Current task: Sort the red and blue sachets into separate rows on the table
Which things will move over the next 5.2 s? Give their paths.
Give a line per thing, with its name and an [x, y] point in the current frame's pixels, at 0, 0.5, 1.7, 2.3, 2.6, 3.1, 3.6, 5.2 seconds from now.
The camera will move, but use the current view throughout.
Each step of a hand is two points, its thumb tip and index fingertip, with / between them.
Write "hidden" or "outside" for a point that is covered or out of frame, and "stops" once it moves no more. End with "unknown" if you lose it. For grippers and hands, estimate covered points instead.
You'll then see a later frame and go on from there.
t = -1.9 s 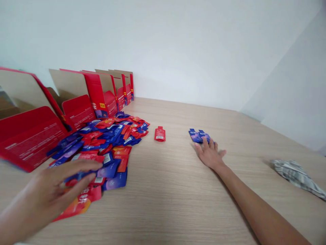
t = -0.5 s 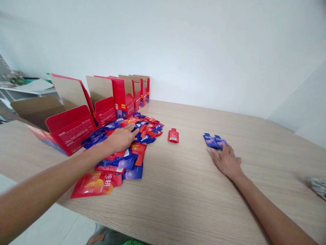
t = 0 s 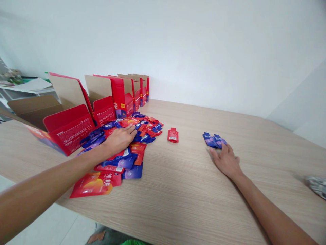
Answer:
blue sachet: hidden [141, 125] [187, 161] [239, 144] [234, 144] stops
left hand: [129, 135]/[135, 134] [141, 127]/[144, 129] [193, 196]/[191, 205] [195, 197]/[192, 203] [194, 196]/[192, 202] [194, 197]/[190, 202] [195, 205]/[194, 202] [199, 212]/[197, 213]
right hand: [212, 147]/[221, 143] [211, 149]/[221, 143] [192, 172]/[192, 163] [236, 144]/[242, 147] [244, 145]/[243, 147] [237, 144]/[239, 147] [184, 136]/[183, 136] [181, 171]/[187, 164]

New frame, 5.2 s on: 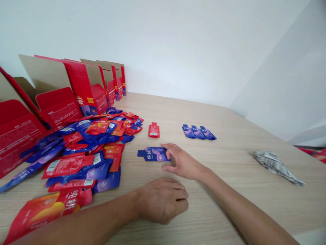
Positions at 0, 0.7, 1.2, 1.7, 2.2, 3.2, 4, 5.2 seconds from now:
blue sachet: [155, 154] [218, 124] [217, 134] stops
blue sachet: hidden hidden hidden hidden hidden [144, 144] [173, 148] [194, 145]
left hand: [182, 207]/[180, 208] [183, 203]/[182, 207] [186, 204]/[183, 204] [185, 204]/[183, 205] [182, 207]/[180, 206] [161, 161]/[169, 161] [156, 161]/[159, 148] [158, 166]/[163, 157]
right hand: [163, 168]/[169, 161] [216, 128]/[219, 129] [224, 136]/[221, 138] [222, 135]/[220, 136] [168, 134]/[164, 134] [154, 164]/[153, 162] [174, 154]/[178, 149] [191, 149]/[201, 147]

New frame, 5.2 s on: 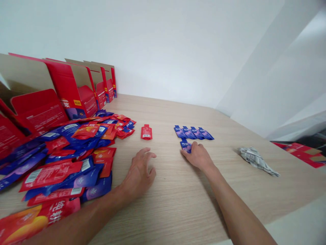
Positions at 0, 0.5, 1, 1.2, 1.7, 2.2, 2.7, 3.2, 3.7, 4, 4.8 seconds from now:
blue sachet: [84, 180] [84, 180] [99, 164] [143, 144] [150, 152] [176, 136] [200, 150] stops
right hand: [183, 149]/[193, 147] [103, 184]/[106, 166] [115, 159]/[113, 160] [151, 149]/[146, 148] [153, 160]/[156, 155] [177, 143]/[182, 141] [197, 149]/[204, 152] [196, 148]/[203, 150] [195, 158]/[201, 141] [201, 161]/[202, 144] [204, 159]/[203, 146]

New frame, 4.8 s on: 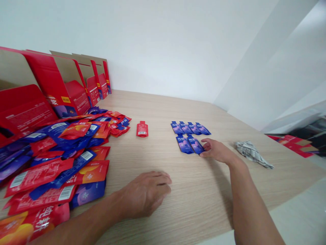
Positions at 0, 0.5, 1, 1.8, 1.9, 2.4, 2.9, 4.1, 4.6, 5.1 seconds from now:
blue sachet: [70, 170] [70, 170] [63, 179] [128, 158] [126, 157] [159, 134] [207, 144] stops
blue sachet: [88, 195] [88, 195] [88, 195] [88, 195] [88, 195] [88, 195] [88, 195] [88, 195] [82, 194] [117, 183]
left hand: [167, 194]/[168, 198] [166, 198]/[167, 199] [164, 195]/[168, 186] [164, 198]/[168, 193] [163, 197]/[167, 193] [166, 196]/[171, 196] [167, 193]/[171, 196] [166, 199]/[168, 196] unknown
right hand: [200, 154]/[199, 141] [189, 140]/[196, 130] [84, 162]/[85, 161] [123, 163]/[135, 152] [122, 165]/[132, 150] [164, 140]/[165, 137] [204, 144]/[207, 145] [142, 141]/[141, 140] [83, 203]/[90, 190] [123, 192]/[129, 184]

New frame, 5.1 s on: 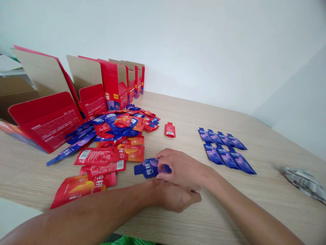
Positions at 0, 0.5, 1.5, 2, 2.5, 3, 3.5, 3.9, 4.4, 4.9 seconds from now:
blue sachet: [152, 169] [156, 163] [256, 163] stops
blue sachet: hidden hidden hidden hidden [125, 131] [136, 132] [187, 158] [183, 158] [190, 143] [214, 133]
blue sachet: hidden hidden hidden hidden hidden [121, 140] [178, 164] [170, 154] [170, 154] [173, 155]
left hand: [190, 201]/[190, 202] [193, 205]/[195, 209] [194, 201]/[203, 207] [196, 208]/[196, 205] [190, 206]/[192, 205] [200, 199]/[199, 200] [173, 151]/[176, 134] [177, 168]/[180, 159] [172, 162]/[175, 156] [175, 164]/[178, 158]
right hand: [157, 178]/[161, 173] [166, 169]/[162, 162] [251, 161]/[258, 164] [236, 141]/[239, 141] [130, 132]/[128, 132] [147, 136]/[143, 138] [178, 142]/[177, 144] [186, 170]/[185, 157] [196, 151]/[196, 148] [211, 132]/[218, 133]

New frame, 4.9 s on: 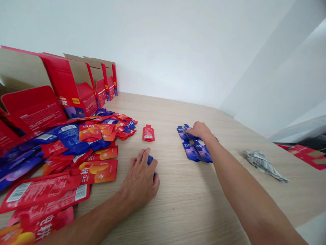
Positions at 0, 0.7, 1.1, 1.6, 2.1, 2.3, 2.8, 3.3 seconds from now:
blue sachet: [151, 163] [151, 168] [152, 167] [155, 159] [157, 156] [165, 150] [199, 128] [197, 131]
left hand: [154, 173]/[157, 165] [148, 162]/[148, 148] [142, 150]/[138, 144] [156, 154]/[151, 158] [158, 154]/[154, 157] [159, 157]/[157, 160] [162, 166]/[163, 165] [161, 168]/[164, 166]
right hand: [187, 131]/[193, 130] [173, 136]/[178, 138] [149, 167]/[148, 160] [152, 156]/[161, 146] [158, 167]/[164, 160] [170, 156]/[175, 152] [196, 129]/[203, 129] [195, 130]/[203, 132]

